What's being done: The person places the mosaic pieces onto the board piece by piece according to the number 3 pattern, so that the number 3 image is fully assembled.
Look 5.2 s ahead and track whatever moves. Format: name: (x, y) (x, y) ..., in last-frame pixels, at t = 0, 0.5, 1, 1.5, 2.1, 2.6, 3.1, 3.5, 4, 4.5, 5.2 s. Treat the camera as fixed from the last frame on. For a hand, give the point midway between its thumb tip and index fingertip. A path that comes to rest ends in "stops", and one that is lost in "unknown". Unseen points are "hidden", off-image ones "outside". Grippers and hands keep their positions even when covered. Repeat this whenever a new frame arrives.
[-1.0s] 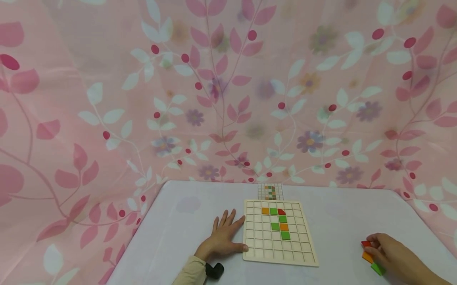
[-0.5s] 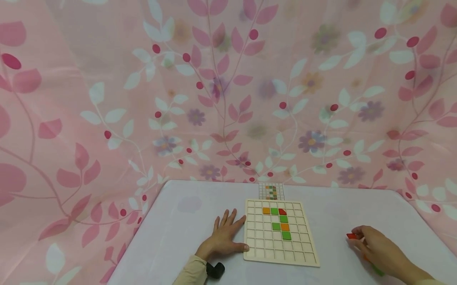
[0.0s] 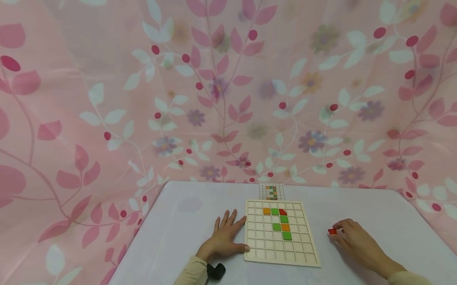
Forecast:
red quarter-circle mosaic piece: (332, 231) (315, 231) (301, 231) (292, 238) (291, 243) (288, 244) stops
right hand: (332, 235) (314, 234) (300, 235) (290, 242) (289, 248) (286, 251) (285, 252) (285, 251) (286, 249) (286, 250) (341, 241)

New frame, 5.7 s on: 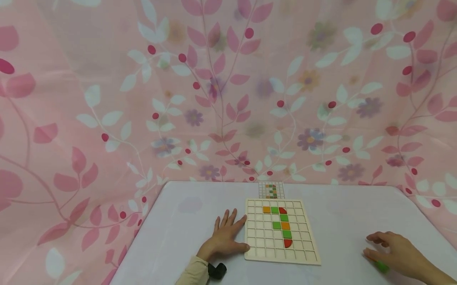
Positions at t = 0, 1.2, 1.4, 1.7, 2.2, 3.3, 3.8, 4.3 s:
green square mosaic piece: (382, 267) (382, 262) (384, 264) (382, 263) (380, 262) (327, 252) (309, 245) (295, 242)
right hand: (366, 247) (380, 268) (383, 271) unknown

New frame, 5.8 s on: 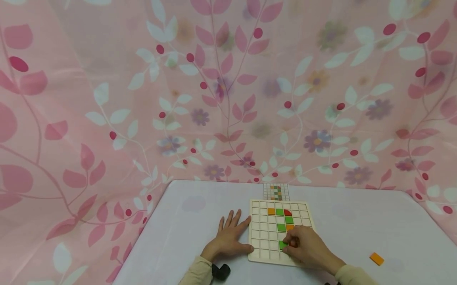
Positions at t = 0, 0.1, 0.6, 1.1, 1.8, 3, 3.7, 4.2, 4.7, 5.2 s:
orange square mosaic piece: (377, 259) (377, 259) (377, 259) (377, 259) (377, 259) hidden (377, 259) (378, 258) (376, 257) (362, 254)
right hand: (282, 251) (282, 251) (279, 249) (279, 249) (281, 245) (362, 241) (373, 256) (379, 264) (379, 263) (363, 257)

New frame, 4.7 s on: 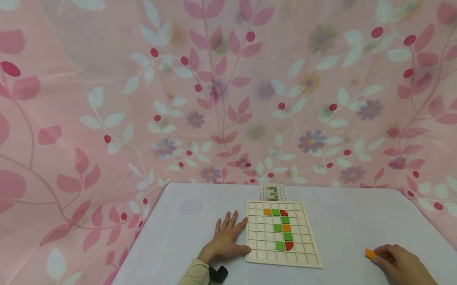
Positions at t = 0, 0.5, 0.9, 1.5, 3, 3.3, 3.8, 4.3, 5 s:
orange square mosaic piece: (371, 254) (357, 252) (340, 248) (314, 240) (273, 244) stops
right hand: (373, 261) (358, 255) (341, 250) (316, 243) (274, 248) stops

